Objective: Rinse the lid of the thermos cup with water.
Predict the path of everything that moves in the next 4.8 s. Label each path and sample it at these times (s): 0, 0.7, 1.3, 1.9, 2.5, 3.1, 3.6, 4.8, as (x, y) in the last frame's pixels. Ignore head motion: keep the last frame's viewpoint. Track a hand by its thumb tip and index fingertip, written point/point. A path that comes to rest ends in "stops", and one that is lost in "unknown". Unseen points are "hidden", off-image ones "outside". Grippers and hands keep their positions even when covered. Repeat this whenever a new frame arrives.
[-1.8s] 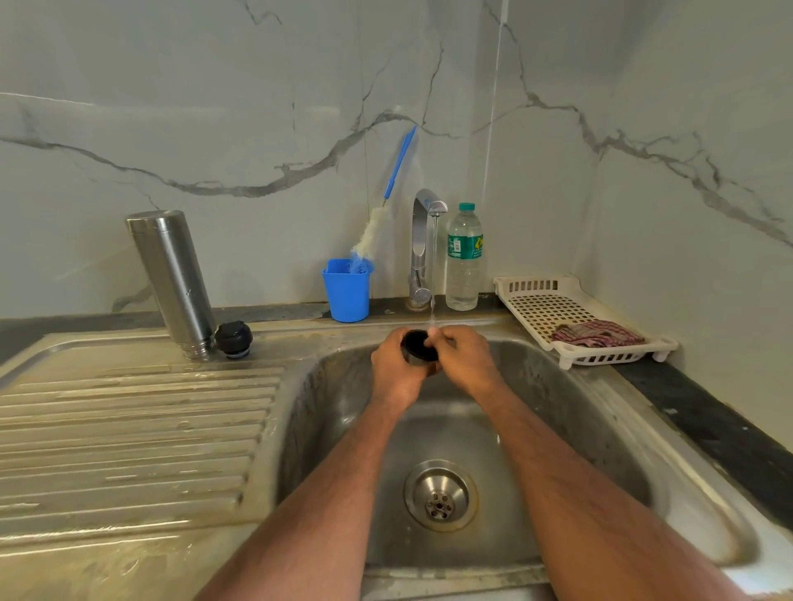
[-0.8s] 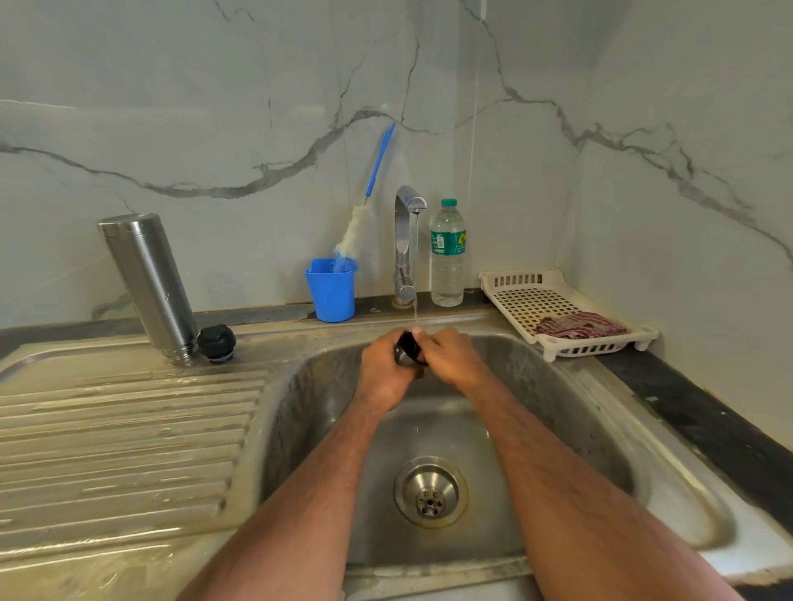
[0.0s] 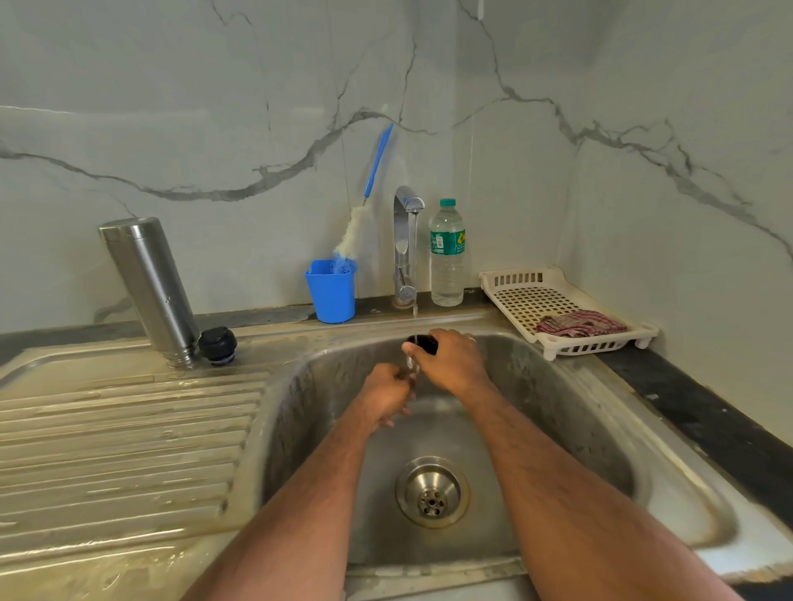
steel cup-shaped thermos lid: (421, 348) (417, 335) (411, 335) (404, 351) (414, 334) (414, 340) (420, 345) (407, 338)
left hand: (412, 374)/(417, 378) (400, 346)/(394, 322) (426, 351)/(411, 328) (426, 360)/(407, 330) (402, 343)/(411, 338) (419, 368)/(399, 323) (390, 369)/(390, 352) (358, 323)/(368, 325)
right hand: (404, 342)/(424, 344) (405, 340)/(411, 339) (423, 314)/(424, 331) (411, 332)/(399, 326) (409, 336)/(416, 308) (400, 351)/(414, 326) (420, 320)/(423, 350) (390, 346)/(411, 327)

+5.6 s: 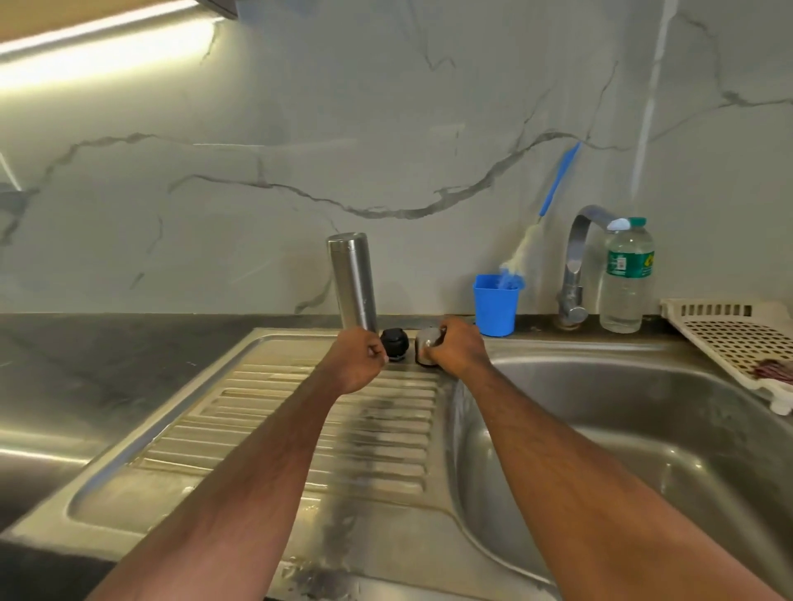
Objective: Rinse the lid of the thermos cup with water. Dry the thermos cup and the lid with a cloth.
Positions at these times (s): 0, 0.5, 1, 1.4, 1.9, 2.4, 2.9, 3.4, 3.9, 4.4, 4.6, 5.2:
stainless steel thermos bottle: (354, 291) (354, 291) (354, 291) (354, 291) (354, 291) (354, 291) (354, 291) (354, 291) (347, 293) (568, 336) (609, 383) (582, 378)
red checkered cloth: (776, 371) (776, 371) (776, 371) outside (780, 373) outside (588, 344) (438, 346) (451, 343) (631, 398) (696, 377) (636, 346)
left hand: (381, 357)/(382, 367) (465, 356)/(470, 368) (728, 393)/(741, 396) (754, 409)/(760, 375) (752, 395)/(754, 375) (788, 340)/(723, 320) (575, 316)/(569, 323) (379, 314)/(325, 295) (376, 293)/(338, 280) (581, 385)/(545, 330) (616, 426)/(585, 369) (596, 426)/(562, 379)
right hand: (419, 353)/(438, 329) (521, 367)/(518, 368) outside outside outside outside (605, 329)/(587, 324) (437, 328)/(439, 328) (455, 332)/(450, 324) (639, 385)/(625, 378) (684, 368)/(675, 354) (633, 361)/(617, 336)

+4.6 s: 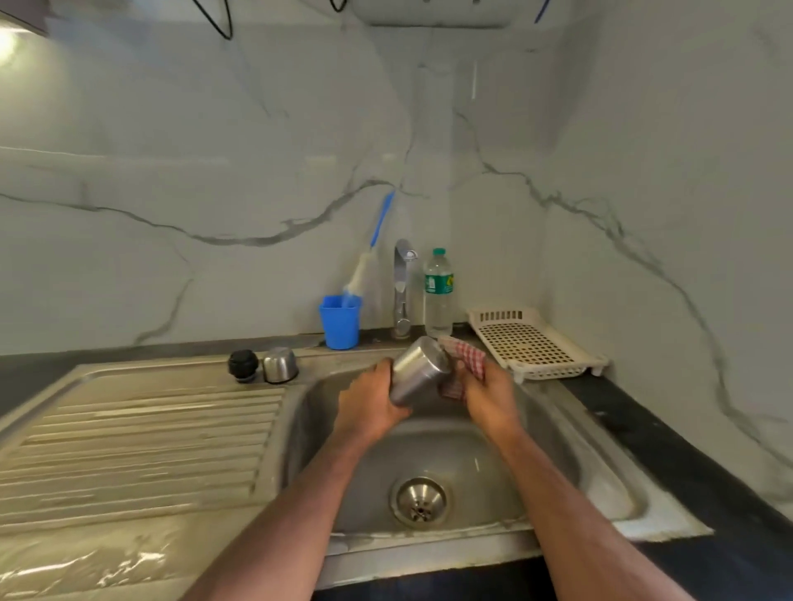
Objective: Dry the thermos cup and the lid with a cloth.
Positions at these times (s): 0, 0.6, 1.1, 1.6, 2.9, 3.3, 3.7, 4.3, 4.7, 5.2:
stainless steel thermos bottle: (413, 375) (398, 375) (391, 384) (350, 358) (384, 379) (347, 369) (405, 390) (386, 388) (393, 396) (357, 370)
red checkered cloth: (462, 363) (423, 344) (409, 323) (384, 369) (404, 323) (376, 378) (427, 315) (409, 325) (416, 319) (378, 352)
left hand: (417, 408)/(397, 367) (407, 411)/(384, 378) (415, 371)/(397, 351) (351, 338)/(341, 339) (385, 345)/(397, 360) (332, 340)/(357, 351) (408, 376)/(410, 364) (373, 341)/(394, 348) (400, 347)/(399, 352) (346, 331)/(344, 337)
right hand: (452, 357)/(451, 348) (423, 356)/(407, 338) (401, 347)/(401, 316) (382, 396)/(382, 352) (393, 337)/(404, 318) (379, 389)/(382, 369) (418, 326)/(415, 315) (401, 334)/(401, 321) (408, 330)/(402, 323) (377, 368)/(378, 336)

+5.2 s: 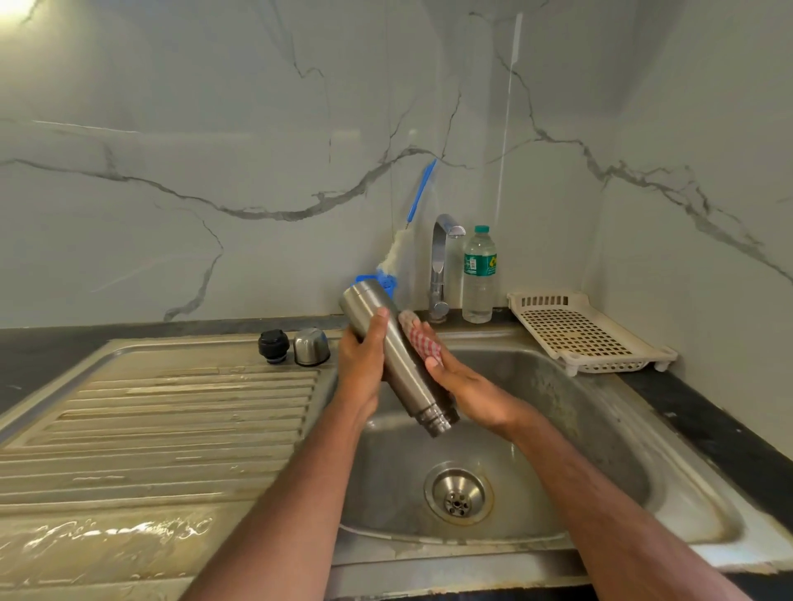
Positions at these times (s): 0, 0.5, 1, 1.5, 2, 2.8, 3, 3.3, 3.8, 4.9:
stainless steel thermos bottle: (395, 356) (390, 341) (372, 324) (375, 321) (387, 310) (388, 314) (385, 316) (410, 350) (413, 358) (440, 365)
red checkered cloth: (421, 338) (441, 345) (430, 327) (436, 323) (465, 320) (453, 368) (467, 362) (471, 328) (409, 337) (474, 309)
left hand: (385, 314)/(382, 320) (373, 306)/(372, 315) (348, 298)/(349, 308) (366, 295)/(374, 309) (392, 302)/(380, 303) (422, 331)/(390, 306) (419, 327)/(381, 306) (407, 316)/(399, 320) (396, 311)/(428, 320) (475, 383)/(450, 321)
right hand: (422, 356)/(420, 321) (447, 347)/(426, 351) (408, 395)/(426, 309) (423, 367)/(430, 305) (434, 359)/(447, 307) (441, 356)/(438, 360) (465, 332)/(461, 339) (463, 326)/(454, 314) (412, 372)/(405, 321) (479, 314)/(463, 296)

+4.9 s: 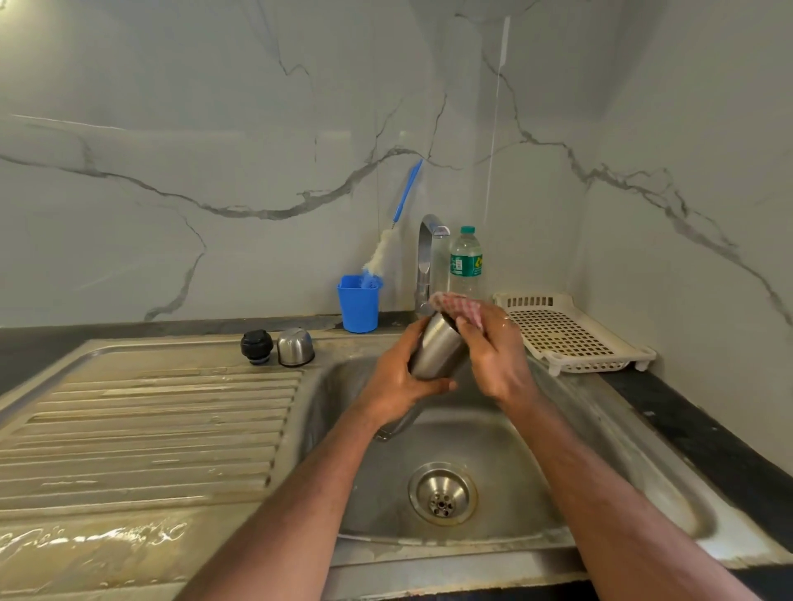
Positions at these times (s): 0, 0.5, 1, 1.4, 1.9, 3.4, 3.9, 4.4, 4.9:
stainless steel thermos bottle: (424, 366) (419, 358) (389, 341) (366, 315) (371, 305) (189, 298) stops
red checkered cloth: (457, 309) (460, 320) (427, 321) (419, 377) (449, 342) (269, 340) (276, 342) (306, 361) (337, 364)
left hand: (458, 384)/(434, 321) (442, 347)/(412, 307) (395, 314)/(378, 298) (376, 296)/(339, 284) (386, 302)/(336, 283) (215, 288)/(172, 269) (213, 314)/(163, 284) (263, 348)/(244, 314) (270, 364)/(251, 342)
right hand: (462, 314)/(447, 296) (449, 319)/(439, 304) (415, 325)/(406, 309) (442, 344)/(418, 346) (457, 328)/(441, 316) (264, 332)/(274, 323) (270, 332)/(276, 324) (302, 345)/(304, 338) (344, 340)/(347, 338)

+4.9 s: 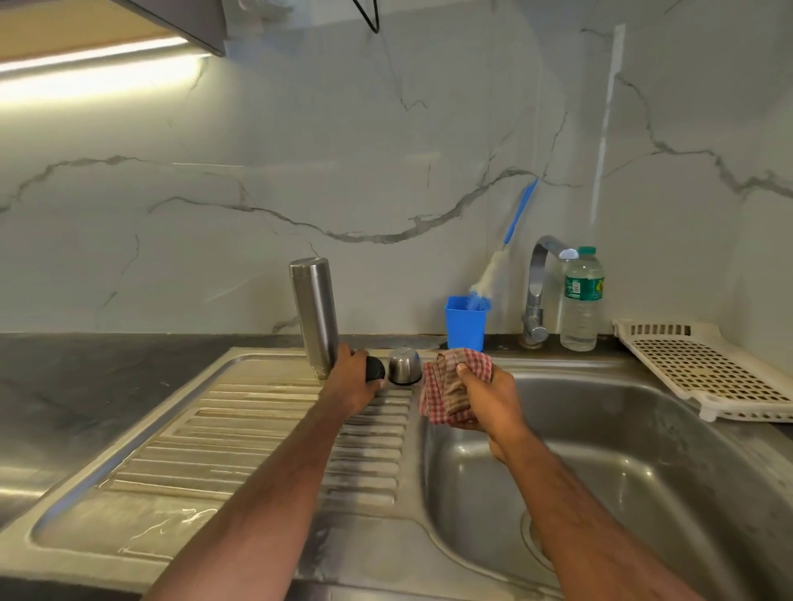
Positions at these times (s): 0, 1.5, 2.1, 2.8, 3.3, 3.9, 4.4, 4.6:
black thermos stopper: (372, 371) (484, 382) (470, 382) (488, 373) (476, 374) (455, 373) (496, 370) (485, 369)
red checkered cloth: (452, 387) (500, 355) (484, 361) (515, 378) (502, 365) (486, 374) (518, 388) (513, 395)
left hand: (383, 381)/(365, 358) (499, 389)/(489, 371) (475, 367)/(484, 367) (486, 374)/(487, 362) (484, 371)/(475, 357) (460, 367)/(459, 360) (497, 379)/(484, 352) (496, 379)/(482, 349)
right hand: (461, 363)/(462, 361) (498, 366)/(479, 354) (485, 380)/(477, 345) (512, 367)/(494, 360) (500, 374)/(488, 350) (485, 382)/(474, 379) (527, 365)/(505, 366) (522, 368)/(501, 376)

